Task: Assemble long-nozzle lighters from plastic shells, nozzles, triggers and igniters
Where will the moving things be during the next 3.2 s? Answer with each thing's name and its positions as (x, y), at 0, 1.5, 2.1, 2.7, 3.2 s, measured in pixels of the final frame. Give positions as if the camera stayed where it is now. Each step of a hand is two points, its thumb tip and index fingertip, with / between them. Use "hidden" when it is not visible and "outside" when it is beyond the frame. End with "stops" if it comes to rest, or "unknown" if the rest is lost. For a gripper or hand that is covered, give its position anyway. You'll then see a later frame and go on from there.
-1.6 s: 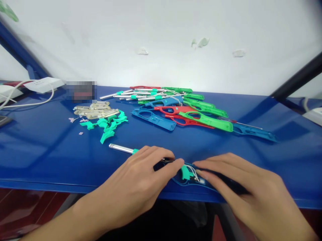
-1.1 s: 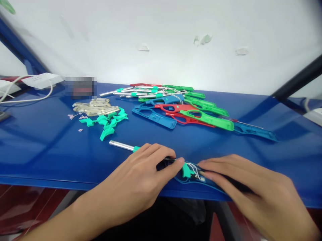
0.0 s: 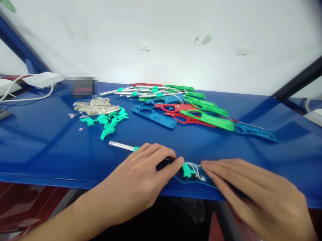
left hand: (161, 167)/(184, 163) (178, 174)/(179, 168) (164, 160)/(175, 159) (157, 156)/(168, 155) (145, 156)/(165, 159)
right hand: (219, 176)/(205, 171) (192, 188)/(185, 169) (192, 184)/(184, 167) (192, 182)/(187, 165) (193, 183)/(188, 166)

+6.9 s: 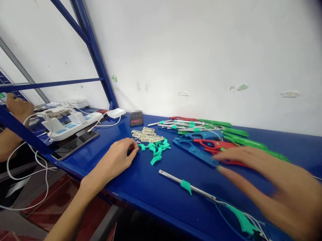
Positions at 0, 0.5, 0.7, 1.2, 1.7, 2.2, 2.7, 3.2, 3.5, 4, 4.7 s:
clear lighter gas tank: hidden (152, 135) (152, 134) (168, 158) (206, 213) (204, 214) (200, 212) (199, 213) (198, 212) (200, 210) (317, 230)
tiny pink valve lever: hidden hidden hidden (177, 181) (186, 194) (185, 200) (185, 204) (185, 207) (185, 206) (187, 205) hidden
left hand: (139, 148)/(137, 152) (136, 142)/(140, 142) (137, 142)/(141, 142) (178, 175)/(169, 178) (186, 187)/(171, 197) (191, 191)/(174, 201) (187, 193)/(167, 204) (180, 206)/(166, 204) (182, 206)/(166, 204) (193, 200)/(177, 205) (207, 204)/(220, 212)

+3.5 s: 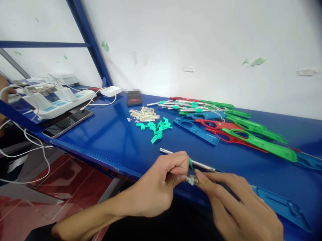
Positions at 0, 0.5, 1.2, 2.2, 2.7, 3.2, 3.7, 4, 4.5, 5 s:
blue lighter shell with metal nozzle and green trigger: (222, 173) (222, 173) (222, 173) (239, 187) (239, 188) (238, 187) (238, 186) (239, 190) stops
clear lighter gas tank: (197, 182) (199, 181) (303, 194) (284, 194) (284, 195) (284, 194) (284, 195) (290, 193) (295, 196) (292, 195)
left hand: (183, 178)/(169, 177) (195, 172)/(180, 177) (208, 176)/(219, 182) (253, 189)/(252, 184) (251, 188)/(252, 187) (250, 189)/(253, 186) (251, 190)/(255, 185) (251, 185)/(255, 182) (249, 182)/(251, 183) (248, 182)/(250, 183)
right hand: (212, 185)/(195, 179) (212, 183)/(197, 175) (314, 194)/(289, 189) (288, 192)/(276, 192) (290, 193)/(275, 191) (289, 192)/(274, 191) (286, 193)/(273, 191) (289, 194)/(276, 187) (293, 196)/(285, 193) (290, 195)/(281, 193)

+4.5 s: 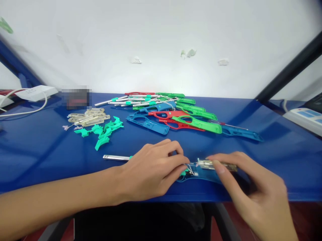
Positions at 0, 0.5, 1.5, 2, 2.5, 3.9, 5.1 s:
right hand: (214, 165)/(210, 165) (212, 166)/(208, 166) (212, 167)/(208, 166) (213, 169)/(207, 167) (211, 169)/(205, 166) (210, 172)/(207, 169) (208, 165)/(205, 167)

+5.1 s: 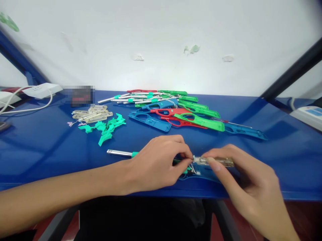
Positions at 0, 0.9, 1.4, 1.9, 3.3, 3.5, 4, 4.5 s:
left hand: (189, 160)/(192, 165) (189, 158)/(191, 164) (189, 159)/(192, 163) (188, 159)/(192, 163) (188, 160)/(193, 165) (188, 160)/(193, 166) (190, 161)/(190, 164) (192, 176)/(187, 164)

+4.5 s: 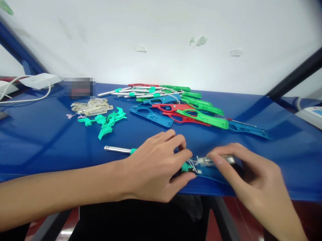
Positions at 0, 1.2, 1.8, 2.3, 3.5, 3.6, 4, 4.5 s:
left hand: (195, 173)/(189, 161) (196, 173)/(190, 161) (197, 172)/(191, 160) (196, 173)/(191, 161) (196, 171)/(194, 166) (195, 172)/(194, 167) (195, 173)/(195, 168) (194, 172)/(196, 164)
right hand: (212, 159)/(212, 159) (204, 164)/(202, 161) (206, 162)/(200, 161) (206, 163)/(199, 160) (205, 164)/(198, 159) (205, 164)/(198, 159) (205, 162)/(199, 161) (209, 160)/(202, 158)

